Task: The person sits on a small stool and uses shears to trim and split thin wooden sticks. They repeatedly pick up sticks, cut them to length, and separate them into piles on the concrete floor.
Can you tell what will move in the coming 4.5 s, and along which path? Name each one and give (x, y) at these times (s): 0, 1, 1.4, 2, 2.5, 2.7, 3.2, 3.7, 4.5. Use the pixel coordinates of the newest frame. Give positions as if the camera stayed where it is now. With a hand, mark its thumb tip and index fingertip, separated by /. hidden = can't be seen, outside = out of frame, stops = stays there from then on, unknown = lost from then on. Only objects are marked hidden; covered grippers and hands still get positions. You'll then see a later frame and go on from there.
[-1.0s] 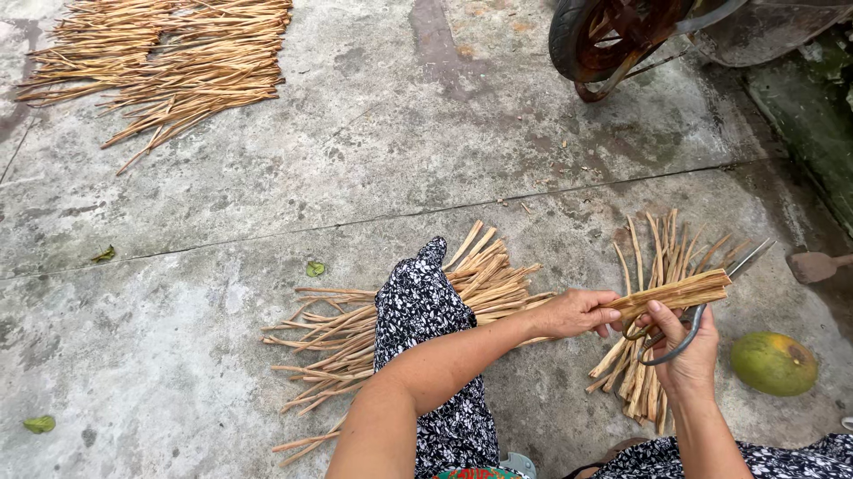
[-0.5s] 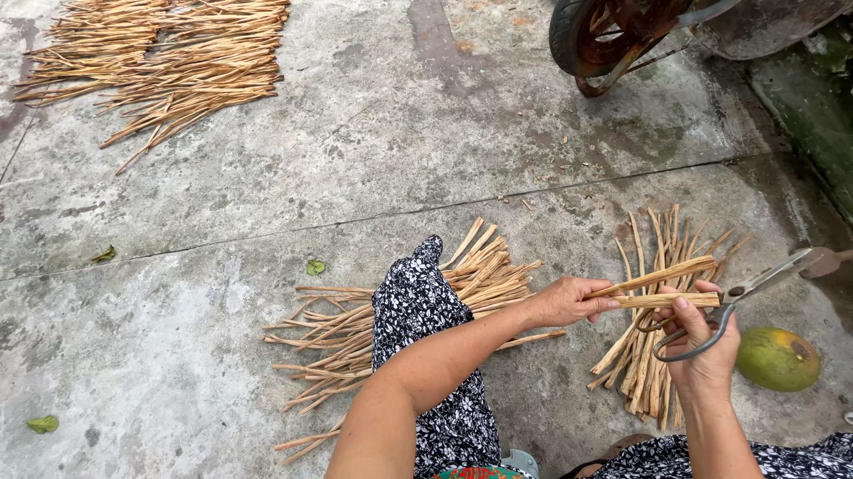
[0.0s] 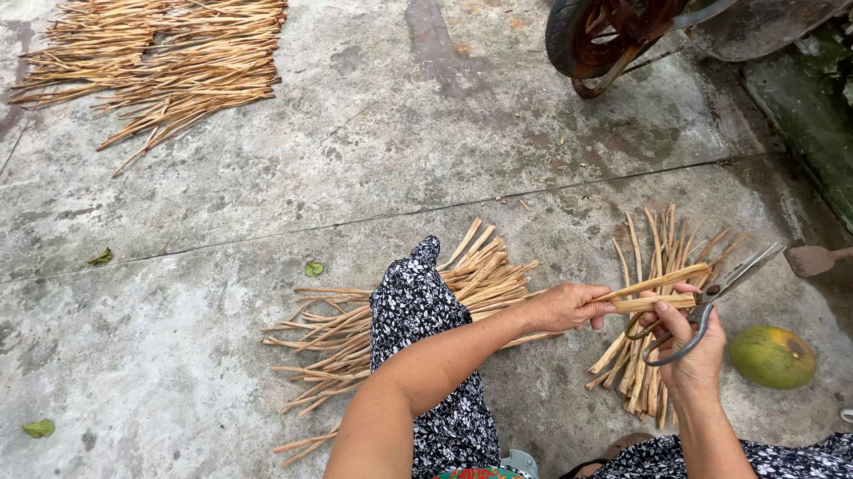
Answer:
large metal shears: (706, 301) (739, 306) (732, 306) (731, 309) (733, 310) (718, 329) (656, 326) (652, 331) (636, 330)
small bunch of dried tan sticks: (638, 294) (602, 247) (596, 244) (596, 246) (594, 245) (586, 246) (571, 271) (574, 298) (557, 281)
left hand: (614, 308)/(614, 312) (582, 267)/(583, 271) (579, 264)/(578, 269) (577, 267)/(576, 269) (573, 266)/(573, 266) (562, 273)/(566, 275) (552, 291)/(555, 288) (550, 315)/(542, 321) (526, 295)/(516, 300)
right hand: (664, 304)/(680, 288) (715, 305)/(715, 294) (712, 303)/(711, 294) (710, 307)/(708, 297) (705, 309)/(708, 297) (689, 324)/(700, 308) (623, 348)/(649, 318) (619, 352)/(639, 327) (609, 346)/(623, 332)

